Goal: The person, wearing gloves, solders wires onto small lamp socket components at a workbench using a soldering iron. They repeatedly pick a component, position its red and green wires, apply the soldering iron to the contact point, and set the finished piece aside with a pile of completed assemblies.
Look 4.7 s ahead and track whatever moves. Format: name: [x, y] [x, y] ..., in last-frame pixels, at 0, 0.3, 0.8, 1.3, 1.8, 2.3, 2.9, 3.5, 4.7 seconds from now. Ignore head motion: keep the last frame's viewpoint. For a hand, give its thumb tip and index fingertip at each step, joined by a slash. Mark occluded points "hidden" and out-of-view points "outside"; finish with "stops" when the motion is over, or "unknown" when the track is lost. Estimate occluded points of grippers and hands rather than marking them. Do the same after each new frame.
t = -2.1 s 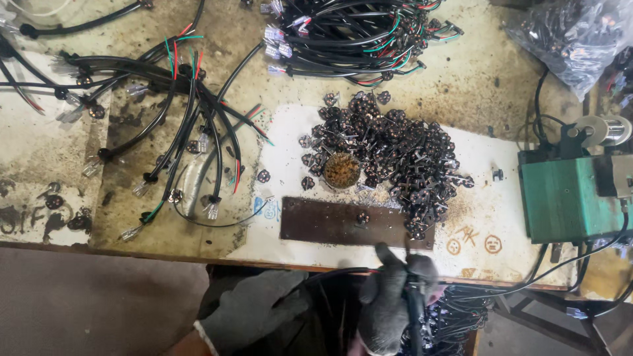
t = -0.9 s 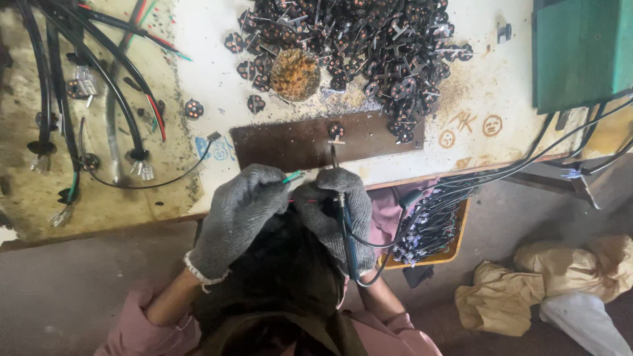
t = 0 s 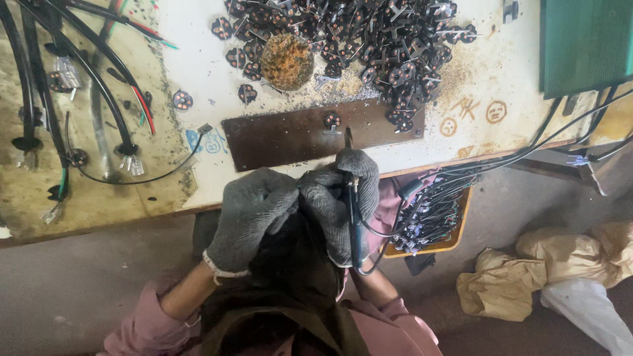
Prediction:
soldering iron: [353, 203] [366, 177] [362, 173] [332, 174] [366, 205] [350, 210] [360, 208] [362, 210] [418, 226]
black cable with red and green wires: [248, 146] [241, 132] [247, 104] [255, 157] [286, 155] [287, 159] [292, 165] [291, 171] [287, 171]
small black lamp socket component: [331, 120] [331, 120] [329, 129] [301, 141] [300, 140] [299, 138] [302, 141] [300, 142] [300, 150]
left hand: [294, 186]/[296, 190] [262, 123]/[252, 118] [263, 94]/[250, 92] [277, 150]/[268, 147] [292, 154]/[288, 146] [293, 158]/[290, 144] [300, 164]/[298, 145] [298, 168]/[294, 146] [297, 166]/[295, 152]
right hand: [309, 195]/[332, 171] [335, 146]/[363, 119] [332, 144]/[351, 127] [304, 157]/[322, 131] [335, 188]/[339, 167] [329, 195]/[329, 184] [332, 198]/[334, 177] [330, 198]/[333, 180] [375, 188]/[365, 172]

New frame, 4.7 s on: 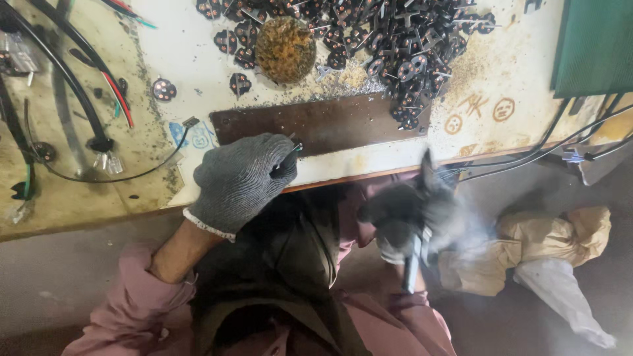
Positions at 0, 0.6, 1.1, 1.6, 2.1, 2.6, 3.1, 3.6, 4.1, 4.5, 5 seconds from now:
soldering iron: [418, 232] [370, 199] [368, 185] [343, 196] [352, 184] [343, 182] [359, 180] [384, 200] [375, 180] [335, 179] [342, 173]
black cable with red and green wires: [281, 166] [288, 168] [269, 154] [260, 169] [276, 156] [280, 157] [314, 150] [248, 122] [240, 87] [280, 172] [295, 153]
small black lamp socket component: [296, 146] [300, 148] [277, 141] [279, 135] [287, 125] [291, 136] [316, 140] [239, 84] [240, 42] [298, 148] [308, 145]
left hand: [292, 160]/[290, 146] [292, 164]/[284, 161] [276, 149]/[267, 147] [271, 174]/[263, 141] [277, 164]/[276, 153] [283, 167]/[282, 152] [309, 162]/[311, 160] [261, 127]/[255, 120] [257, 103]/[246, 96] [290, 177]/[287, 169] [290, 161]/[288, 153]
right hand: [375, 192]/[364, 171] [343, 169]/[340, 158] [324, 153]/[333, 147] [295, 175]/[316, 157] [299, 167]/[316, 149] [302, 162]/[326, 136] [323, 160]/[328, 145] [362, 161]/[359, 153] [348, 145]/[367, 138] [298, 158]/[314, 138] [308, 154]/[327, 127]

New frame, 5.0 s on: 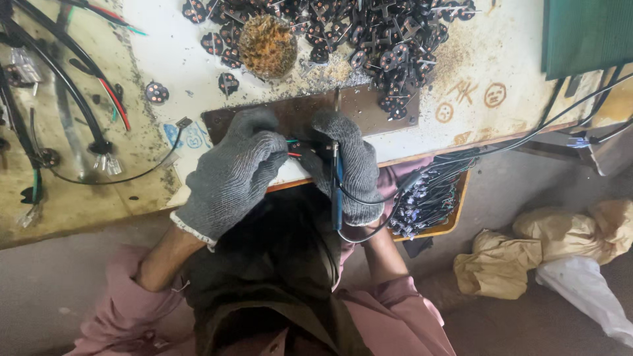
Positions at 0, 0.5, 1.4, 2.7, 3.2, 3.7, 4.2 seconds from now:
soldering iron: [336, 168] [328, 172] [367, 187] [349, 194] [348, 204] [352, 192] [402, 161]
small black lamp socket component: [300, 141] [292, 141] [290, 138] [290, 137] [290, 142] [289, 138] [283, 143]
right hand: [302, 151]/[318, 124] [296, 162]/[311, 133] [337, 158]/[329, 140] [325, 183]/[320, 171] [332, 192]/[324, 179] [328, 179]/[324, 162] [388, 166]/[385, 145]

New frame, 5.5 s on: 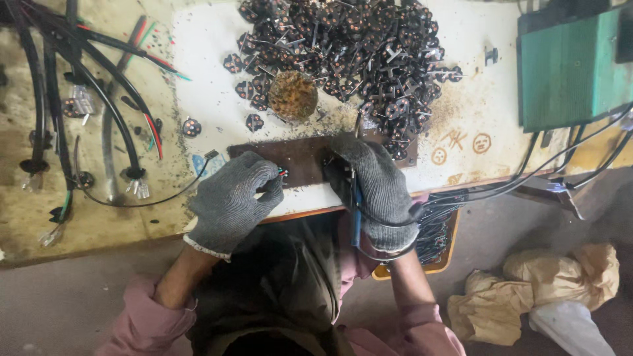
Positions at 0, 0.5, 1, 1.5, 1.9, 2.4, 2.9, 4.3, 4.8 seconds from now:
soldering iron: [356, 188] [351, 204] [354, 204] [345, 201] [367, 195] [362, 185] [361, 208] [346, 218] [349, 223]
black cable with red and green wires: [272, 180] [273, 181] [273, 179] [303, 184] [267, 207] outside outside hidden hidden
black cable with red and green wires: [105, 99] [105, 99] [105, 99] [105, 99] [105, 99] [105, 99] [14, 126] [275, 207] [275, 201]
small black lamp socket component: [282, 173] [283, 171] [282, 173] [311, 178] [307, 195] hidden hidden hidden hidden
left hand: [278, 187]/[275, 177] [276, 183]/[274, 175] [276, 185]/[275, 176] [303, 185]/[303, 177] [266, 211]/[261, 196] [262, 153]/[237, 111] [54, 163]/[101, 165] [285, 214]/[280, 206] [280, 204]/[279, 194]
right hand: [333, 174]/[338, 148] [341, 184]/[331, 159] [343, 182]/[347, 164] [325, 177]/[331, 170] [342, 163]/[358, 151] [340, 163]/[343, 144] [344, 172]/[344, 154] [301, 208]/[321, 180] [302, 213]/[333, 183]

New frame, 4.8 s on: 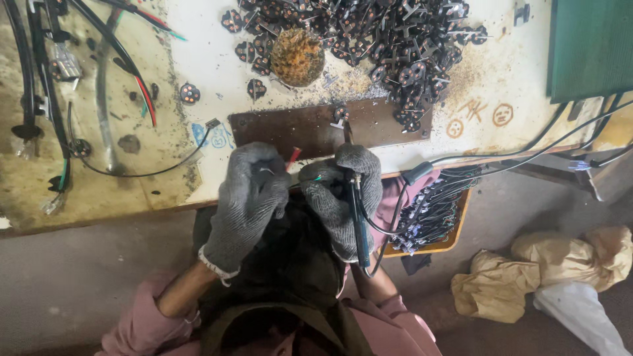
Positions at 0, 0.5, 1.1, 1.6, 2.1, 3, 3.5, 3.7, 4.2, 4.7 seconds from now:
soldering iron: [356, 198] [349, 210] [372, 182] [361, 171] [364, 207] [356, 205] [358, 209] [359, 206] [351, 211] [354, 206]
black cable with red and green wires: [280, 173] [273, 190] [266, 152] [260, 152] [294, 149] [296, 159] stops
small black lamp socket component: [339, 116] [339, 116] [339, 116] [333, 127] [304, 133] stops
left hand: [285, 177]/[284, 167] [286, 191]/[285, 178] [283, 152]/[274, 145] [278, 144]/[268, 137] [294, 152]/[292, 143] [300, 157]/[300, 140] [302, 157]/[301, 142] [301, 159]/[300, 142] [301, 162]/[300, 147] [302, 157]/[300, 149]
right hand: [307, 187]/[340, 156] [303, 198]/[325, 162] [340, 146]/[358, 140] [331, 144]/[353, 130] [333, 184]/[337, 165] [332, 200]/[338, 176] [335, 196]/[338, 176] [332, 194]/[335, 176] [324, 190]/[324, 181] [328, 186]/[329, 170]

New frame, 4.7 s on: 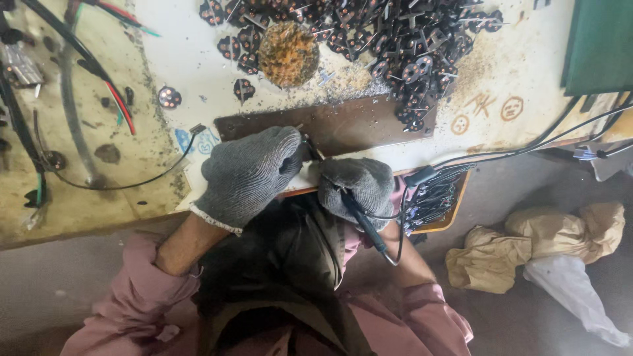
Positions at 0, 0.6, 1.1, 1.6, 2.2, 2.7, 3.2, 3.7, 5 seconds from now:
soldering iron: [351, 203] [350, 212] [411, 252] [384, 208] [375, 180] [341, 194] [358, 188] [364, 175] [334, 184]
black cable with red and green wires: [291, 161] [287, 171] [275, 161] [290, 164] [262, 172] [262, 168] [277, 166] [263, 62] [287, 152]
small black lamp socket component: [302, 136] [301, 145] [287, 144] [302, 151] [286, 149] [281, 139] [293, 142] [257, 28] [300, 143]
left hand: [296, 157]/[294, 148] [292, 167]/[289, 147] [285, 159]/[278, 155] [296, 157]/[285, 158] [278, 158]/[273, 152] [278, 176]/[269, 151] [294, 171]/[292, 158] [267, 76]/[266, 71] [289, 158]/[288, 152]
right hand: [325, 182]/[326, 166] [321, 201]/[321, 181] [376, 193]/[381, 174] [364, 185]/[359, 172] [332, 150]/[352, 137] [300, 173]/[308, 160] [311, 165]/[341, 147] [332, 142]/[346, 138] [298, 162]/[312, 137]

